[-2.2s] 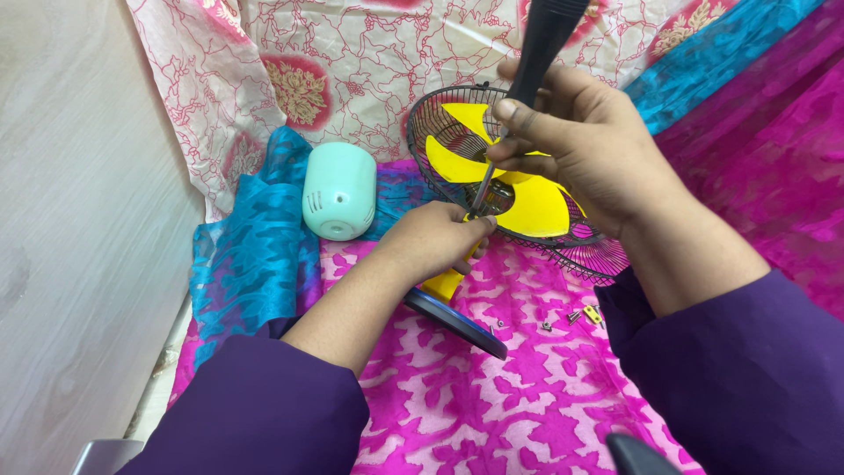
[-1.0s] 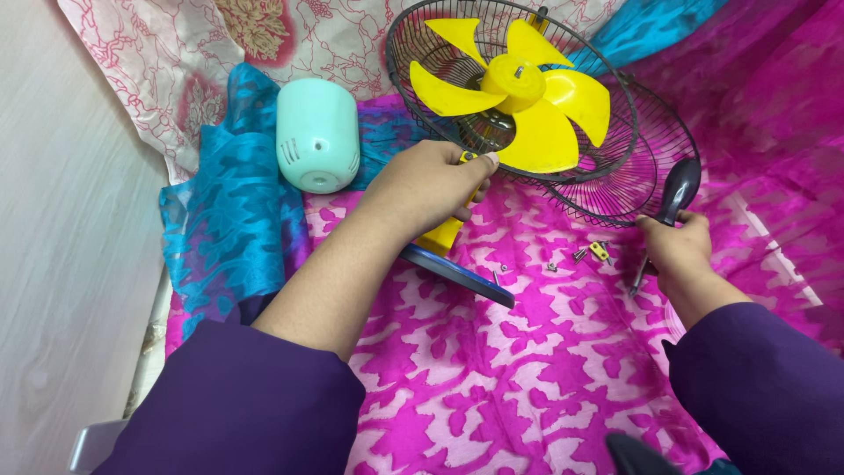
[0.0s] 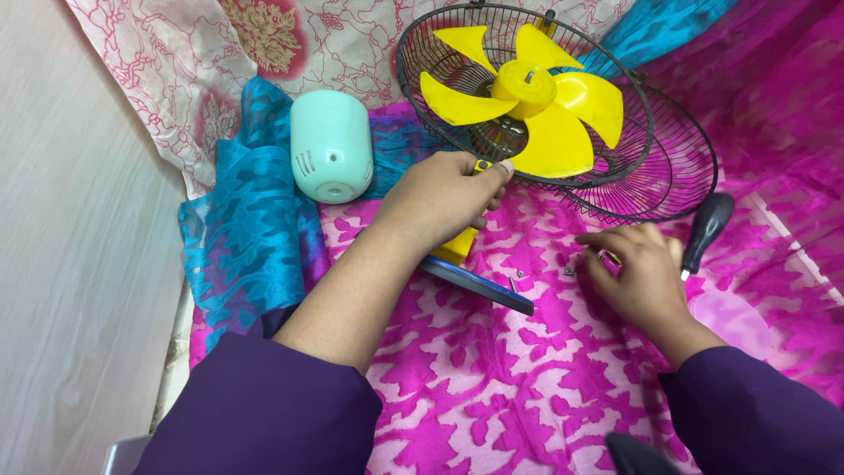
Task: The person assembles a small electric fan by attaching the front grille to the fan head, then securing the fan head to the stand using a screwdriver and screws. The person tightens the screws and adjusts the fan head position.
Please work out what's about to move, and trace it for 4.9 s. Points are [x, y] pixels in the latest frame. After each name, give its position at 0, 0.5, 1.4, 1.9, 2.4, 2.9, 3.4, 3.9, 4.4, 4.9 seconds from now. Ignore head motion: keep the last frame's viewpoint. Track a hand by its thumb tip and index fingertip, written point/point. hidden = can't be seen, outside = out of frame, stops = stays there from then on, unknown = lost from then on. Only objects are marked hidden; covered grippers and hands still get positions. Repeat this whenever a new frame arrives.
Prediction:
long metal screw: [599, 254] [602, 253] [603, 240] [609, 227] [612, 210] [610, 203] [606, 195] [525, 149] [503, 155] [669, 213]
left hand: [509, 168]/[486, 199] [509, 166]/[487, 200] [509, 165]/[487, 200] [506, 165]/[486, 199] [505, 166]/[486, 200] [503, 165]/[484, 199] [494, 160]/[486, 192] [504, 202]/[488, 178] [506, 198]/[483, 182] [503, 166]/[486, 192]
right hand: [584, 259]/[584, 239] [608, 259]/[610, 248] [602, 247]/[606, 245] [617, 223]/[604, 225] [617, 215]/[604, 194] [627, 200]/[616, 199] [634, 188]/[614, 190] [550, 148]/[537, 141] [520, 142]/[520, 140] [676, 210]/[673, 203]

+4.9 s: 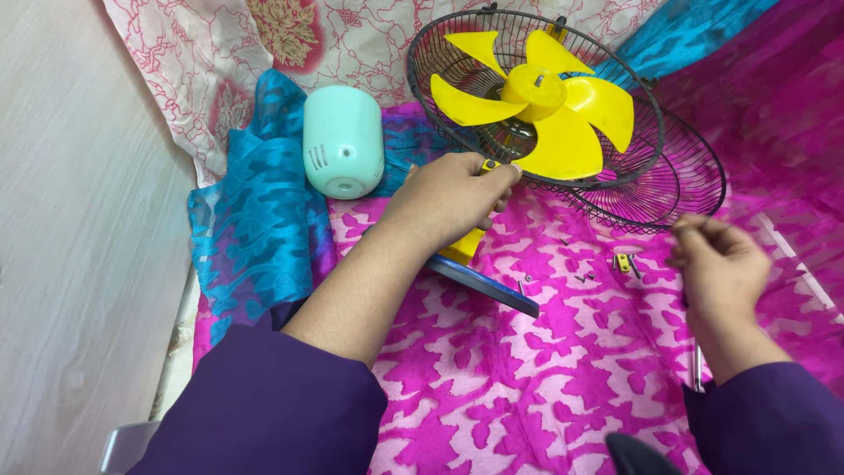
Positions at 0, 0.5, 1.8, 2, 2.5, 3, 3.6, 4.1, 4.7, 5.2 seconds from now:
black-handled screwdriver: [694, 323] [694, 323] [694, 323] [694, 323] [694, 323] [694, 323] [694, 323] [694, 323] [734, 285] [709, 210]
long metal screw: [678, 228] [599, 283] stops
small metal screw: hidden hidden [595, 217] [575, 183] [501, 160] [493, 161] [504, 166] hidden hidden hidden
left hand: [515, 174]/[496, 199] [516, 171]/[498, 199] [515, 175]/[494, 200] [513, 174]/[494, 198] [514, 175]/[493, 199] [515, 184]/[489, 189] [523, 177]/[493, 189] [488, 166]/[490, 195] [490, 158]/[488, 189] [495, 158]/[484, 192]
right hand: [682, 225]/[679, 219] [635, 272]/[643, 260] [608, 217]/[603, 215] [597, 175]/[587, 172] [509, 160]/[507, 164] [505, 159]/[501, 159] [515, 168]/[513, 166] [658, 193]/[663, 196] [697, 245]/[686, 260] [691, 209]/[658, 215]

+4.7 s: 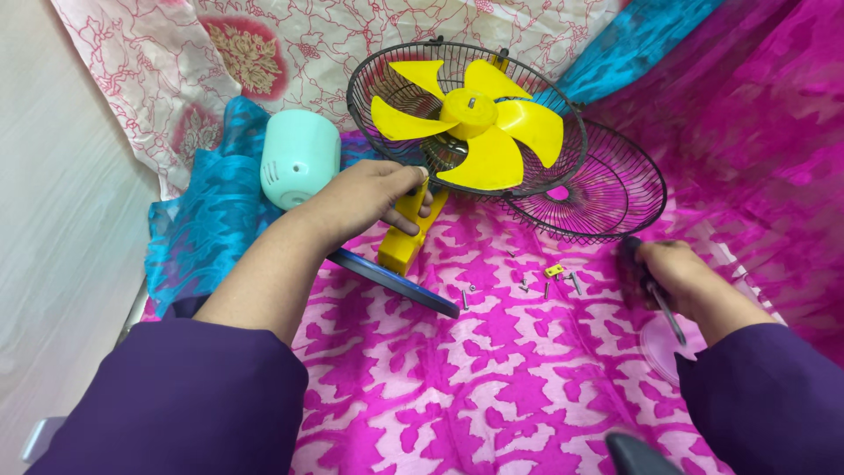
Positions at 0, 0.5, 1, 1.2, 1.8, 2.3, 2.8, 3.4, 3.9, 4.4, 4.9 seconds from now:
black-handled screwdriver: [650, 284] [607, 212] [524, 134] [482, 108] [505, 182] [548, 259] [485, 300] [434, 291] stops
black wire front grille: [587, 181] [587, 181] [587, 181] [587, 181] [587, 181] [587, 181] [587, 181] [587, 181] [575, 179] [581, 171] [521, 173]
left hand: [424, 169]/[428, 198] [427, 168]/[424, 201] [423, 178]/[424, 198] [421, 179]/[422, 201] [418, 180]/[422, 202] [433, 192]/[428, 210] [425, 188]/[426, 211] [417, 179]/[427, 204] [419, 179]/[424, 206] [419, 177]/[425, 209] [407, 173]/[421, 203]
right hand: [638, 252]/[631, 266] [624, 216]/[596, 223] [593, 123]/[572, 130] [574, 86]/[563, 95] [579, 140]/[570, 126] [553, 267]/[555, 259] [509, 325]/[505, 295] [473, 264]/[470, 253] [552, 240]/[569, 229] [545, 220]/[549, 207] [504, 239]/[511, 241]

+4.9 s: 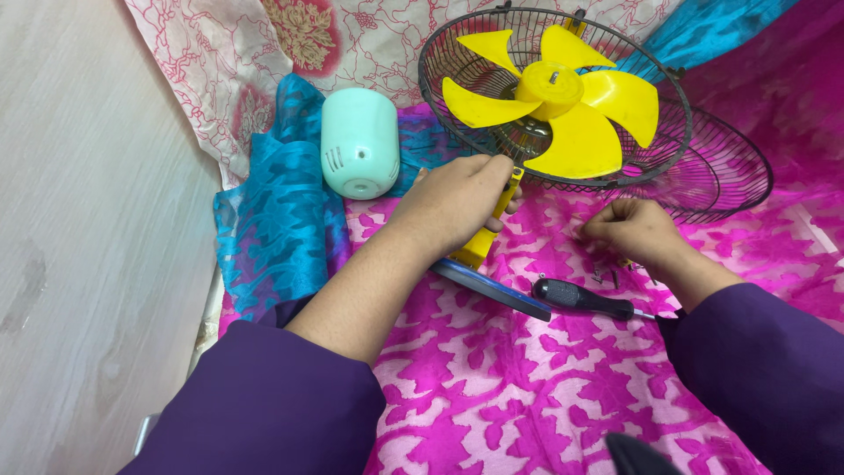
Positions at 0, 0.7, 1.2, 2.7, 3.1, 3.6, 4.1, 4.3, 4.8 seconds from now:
small metal screw: [580, 239] [526, 177] [522, 172] [518, 180] [519, 171] [515, 174] stops
right hand: [584, 231]/[590, 233] [536, 177]/[529, 147] [532, 176]/[523, 161] [526, 184]/[515, 158] [530, 176]/[525, 159] [524, 179]/[528, 179] [524, 180]/[525, 170] [522, 178]/[527, 169] [529, 175]/[525, 165]

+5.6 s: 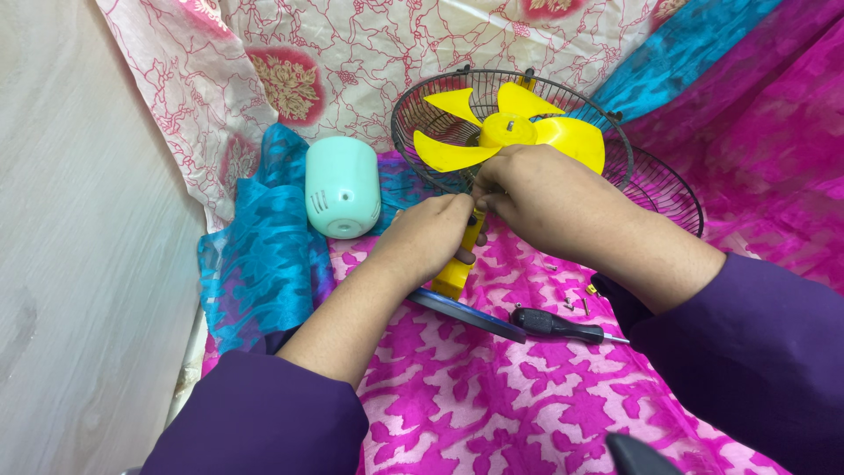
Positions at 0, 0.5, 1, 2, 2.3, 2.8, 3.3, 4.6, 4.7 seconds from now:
small metal screw: [476, 203] [478, 203] [483, 198] [491, 240] [479, 210] [479, 209] [480, 210] hidden hidden
left hand: [461, 207]/[471, 228] [463, 203]/[470, 224] [469, 200]/[475, 226] [479, 208]/[478, 228] [462, 200]/[473, 223] [460, 198]/[471, 227] [460, 199]/[472, 226] [486, 208]/[482, 234] [487, 207]/[483, 235]
right hand: [492, 201]/[484, 199] [495, 205]/[486, 198] [492, 190]/[493, 183] [514, 253]/[502, 240] [488, 213]/[479, 197] [486, 213]/[481, 197] [490, 216]/[480, 199] [556, 344]/[532, 303] [558, 340]/[537, 300]

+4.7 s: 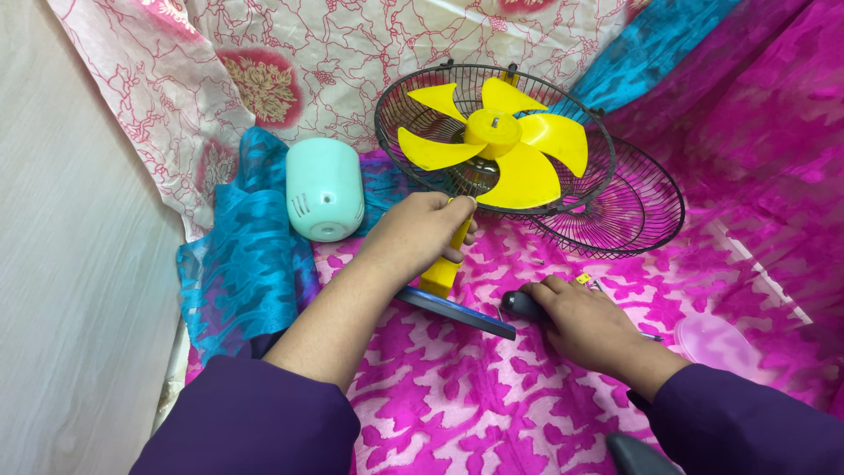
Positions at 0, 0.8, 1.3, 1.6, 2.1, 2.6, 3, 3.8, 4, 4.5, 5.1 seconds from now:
black-handled screwdriver: [570, 318] [580, 106] [591, 79] [600, 66] [579, 57] [539, 43] [498, 40] [541, 45] [542, 45] [520, 40] [506, 41]
right hand: [548, 329]/[526, 291] [611, 89]/outside [612, 59]/outside [614, 53]/outside [595, 40]/outside [525, 20]/outside [484, 31]/outside [491, 78]/[526, 37] [498, 85]/[524, 39] [489, 79]/[516, 52] [488, 71]/[502, 43]

